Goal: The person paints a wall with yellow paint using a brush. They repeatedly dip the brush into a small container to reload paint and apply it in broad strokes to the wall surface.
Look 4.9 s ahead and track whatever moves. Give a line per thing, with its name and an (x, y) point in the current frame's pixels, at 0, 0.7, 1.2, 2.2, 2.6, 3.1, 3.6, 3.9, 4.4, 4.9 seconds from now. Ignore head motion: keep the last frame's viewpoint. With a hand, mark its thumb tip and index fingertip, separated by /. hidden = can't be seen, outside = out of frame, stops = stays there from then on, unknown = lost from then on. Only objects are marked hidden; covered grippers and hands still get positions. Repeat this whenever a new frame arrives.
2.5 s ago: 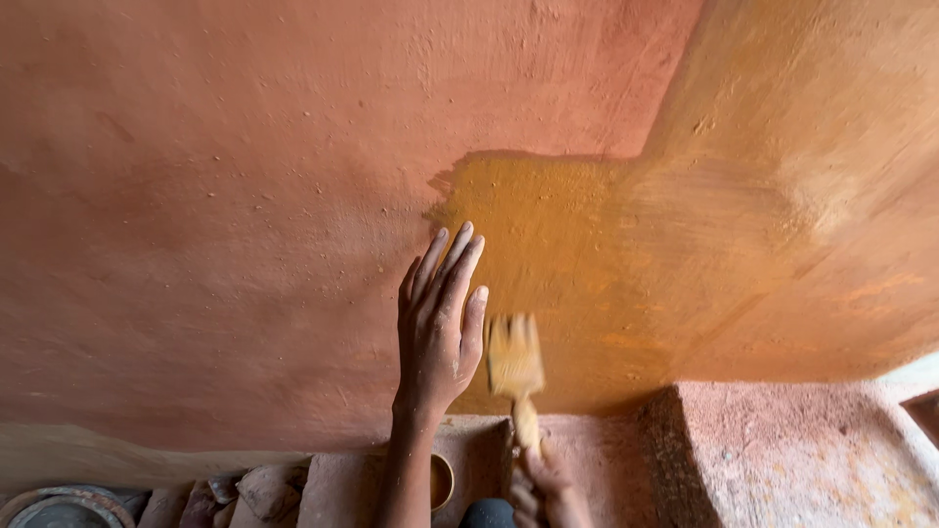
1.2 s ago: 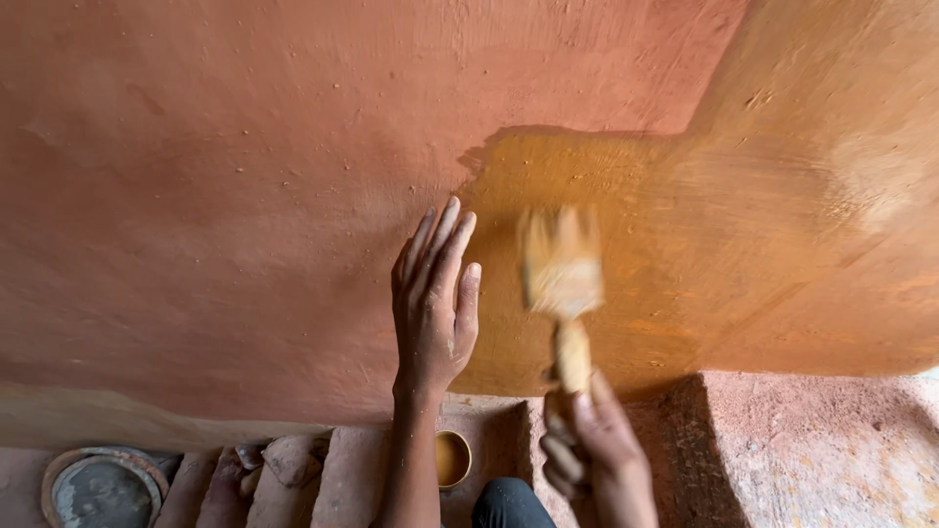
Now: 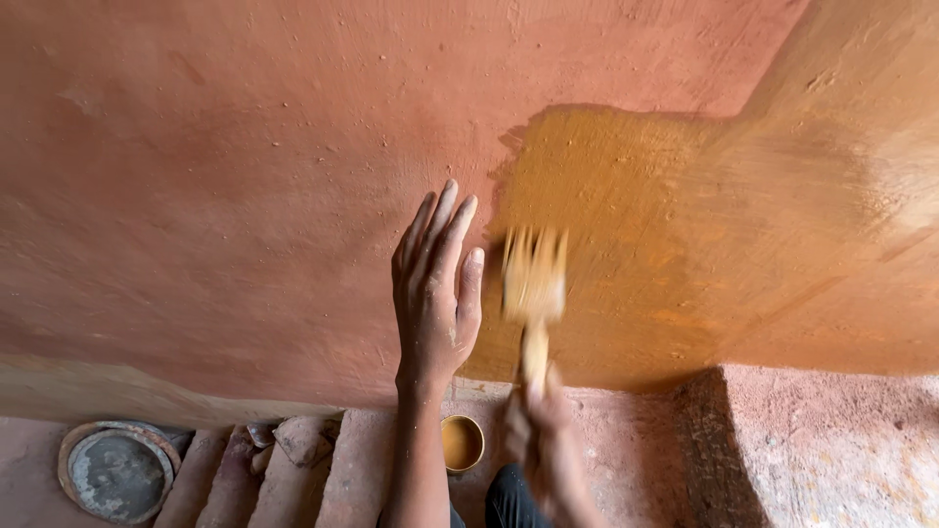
wooden-handled paintbrush: (534, 315) (569, 235) (541, 314) (562, 276) (500, 399) (545, 322) (567, 313) (552, 359) (585, 330) (515, 382)
left hand: (474, 247)/(466, 197) (481, 249)/(472, 198) (495, 248)/(491, 195) (463, 296)/(472, 247) (472, 305)/(475, 250) (476, 309)/(476, 254) (486, 313)/(477, 255) (501, 316)/(495, 260) (491, 317)/(494, 264) (491, 319)/(494, 266)
right hand: (531, 390)/(525, 371) (559, 326)/(545, 303) (550, 385)/(534, 378) (555, 368)/(537, 348) (506, 430)/(500, 431) (546, 391)/(531, 381) (574, 399)/(555, 383) (551, 418)/(544, 413) (582, 408)/(561, 382) (517, 426)/(510, 425)

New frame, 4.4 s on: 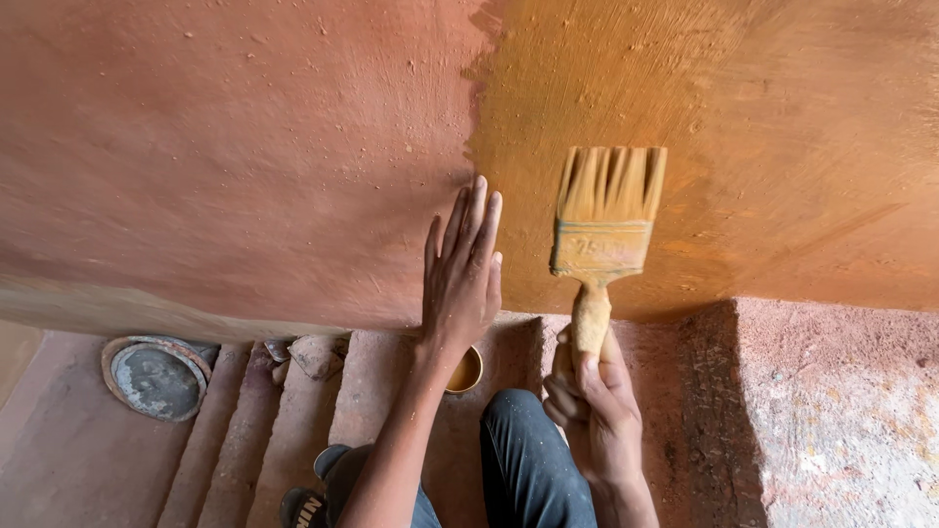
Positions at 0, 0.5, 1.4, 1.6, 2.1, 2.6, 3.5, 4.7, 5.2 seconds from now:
wooden-handled paintbrush: (597, 270) (519, 322) (626, 274) (623, 266) (618, 271) (566, 326) (584, 345) (721, 237) (572, 320)
left hand: (490, 253)/(492, 191) (490, 256)/(492, 193) (524, 260)/(535, 198) (531, 263)/(545, 199) (532, 236)/(530, 178) (534, 229)/(530, 168) (567, 240)/(577, 178) (555, 245)/(564, 185) (524, 247)/(525, 187)
right hand: (589, 357)/(566, 327) (520, 367)/(513, 366) (632, 360)/(604, 353) (620, 343)/(599, 339) (631, 359)/(604, 347) (574, 382)/(557, 381) (589, 391)/(573, 389) (726, 345)/(673, 329) (576, 376)/(562, 375)

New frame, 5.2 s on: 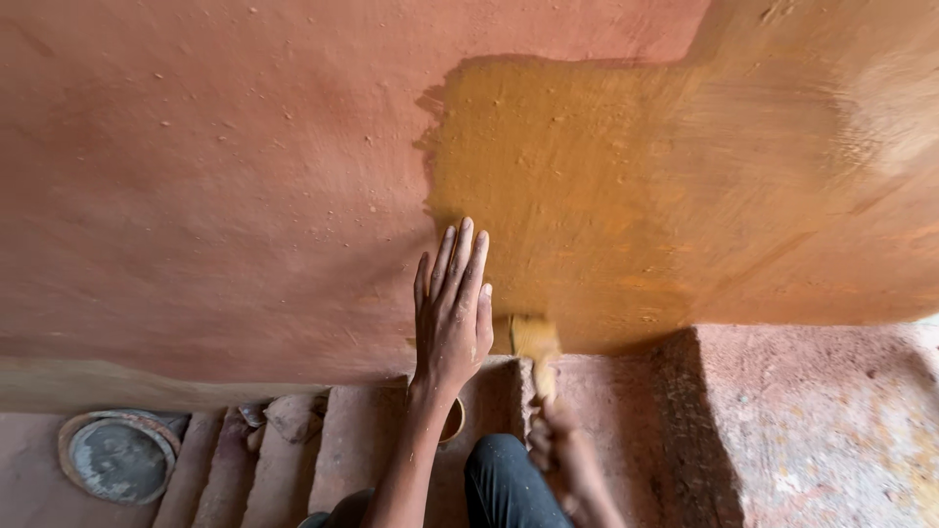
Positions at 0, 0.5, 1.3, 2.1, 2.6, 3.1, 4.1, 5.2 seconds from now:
wooden-handled paintbrush: (538, 352) (519, 323) (487, 344) (509, 365) (597, 304) (594, 320) (596, 326) (539, 367)
left hand: (481, 286)/(477, 233) (446, 281)/(440, 231) (436, 289)/(431, 234) (469, 297)/(475, 245) (511, 303)/(525, 253) (529, 301)/(547, 253) (546, 311)/(569, 265) (521, 303)/(540, 256)
right hand: (546, 405)/(533, 406) (522, 388)/(510, 381) (488, 403)/(480, 398) (513, 411)/(503, 412) (593, 382)/(578, 367) (606, 396)/(591, 392) (604, 387)/(589, 381) (548, 401)/(541, 406)

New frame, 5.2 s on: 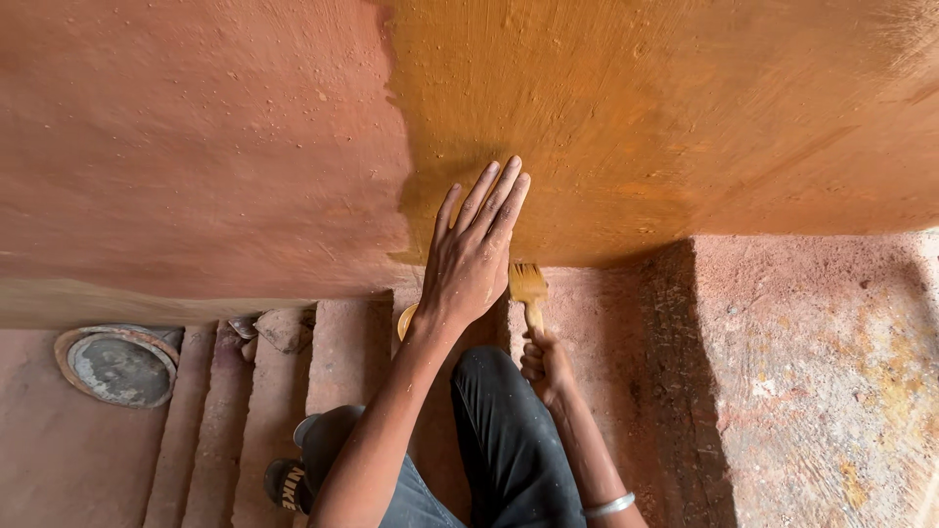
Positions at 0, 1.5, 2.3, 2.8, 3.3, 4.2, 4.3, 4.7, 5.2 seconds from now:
wooden-handled paintbrush: (528, 296) (493, 304) (468, 294) (474, 222) (471, 221) (474, 228) (467, 255) (458, 248) (449, 297)
left hand: (500, 228)/(521, 172) (458, 219)/(463, 159) (412, 210)/(400, 142) (404, 208)/(390, 143) (393, 211)/(382, 150) (401, 220)/(389, 156) (402, 230)/(388, 164) (394, 262)/(386, 198) (407, 262)/(396, 195)
right hand: (536, 330)/(529, 335) (501, 333)/(495, 339) (474, 326)/(468, 336) (475, 288)/(466, 276) (487, 309)/(469, 305) (473, 301)/(459, 297) (467, 308)/(457, 310) (469, 302)/(455, 307) (453, 324)/(447, 338)

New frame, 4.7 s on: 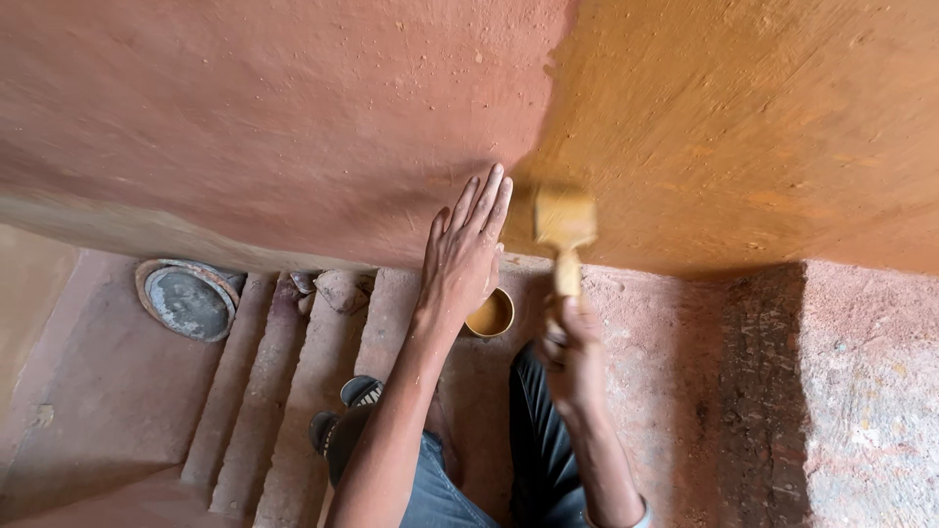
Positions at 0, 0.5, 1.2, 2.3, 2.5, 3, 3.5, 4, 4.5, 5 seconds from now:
wooden-handled paintbrush: (565, 242) (531, 290) (540, 282) (665, 240) (608, 251) (644, 223) (557, 284) (582, 261) (610, 237) (513, 290)
left hand: (492, 247)/(503, 179) (506, 248)/(515, 177) (515, 236)/(519, 159) (529, 245)/(541, 168) (530, 244)/(539, 167) (519, 238)/(525, 160) (524, 234)/(527, 155) (525, 233)/(530, 155) (511, 234)/(516, 162) (445, 236)/(444, 222)
right hand: (570, 301)/(551, 303) (532, 318)/(524, 332) (542, 322)/(536, 326) (646, 326)/(626, 309) (602, 315)/(590, 317) (631, 318)/(613, 288) (565, 323)/(553, 334) (574, 322)/(562, 320) (614, 325)/(587, 314) (543, 307)/(543, 285)

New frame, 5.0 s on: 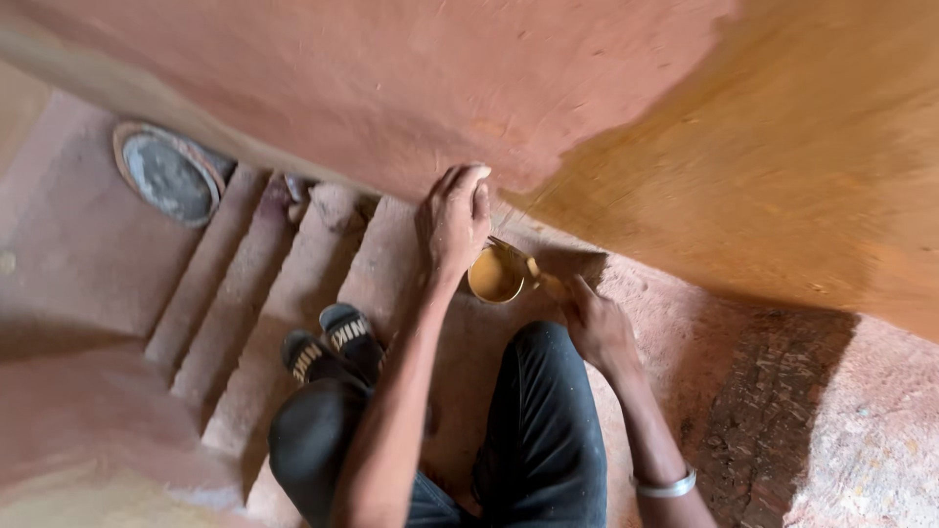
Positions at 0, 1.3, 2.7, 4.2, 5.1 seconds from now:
wooden-handled paintbrush: (534, 270) (503, 271) (523, 284) hidden hidden
left hand: (475, 195)/(476, 179) (458, 281)/(454, 278) (459, 286)/(455, 282) unknown
right hand: (563, 295)/(568, 271) (525, 275)/(505, 272) (546, 279)/(543, 276) unknown

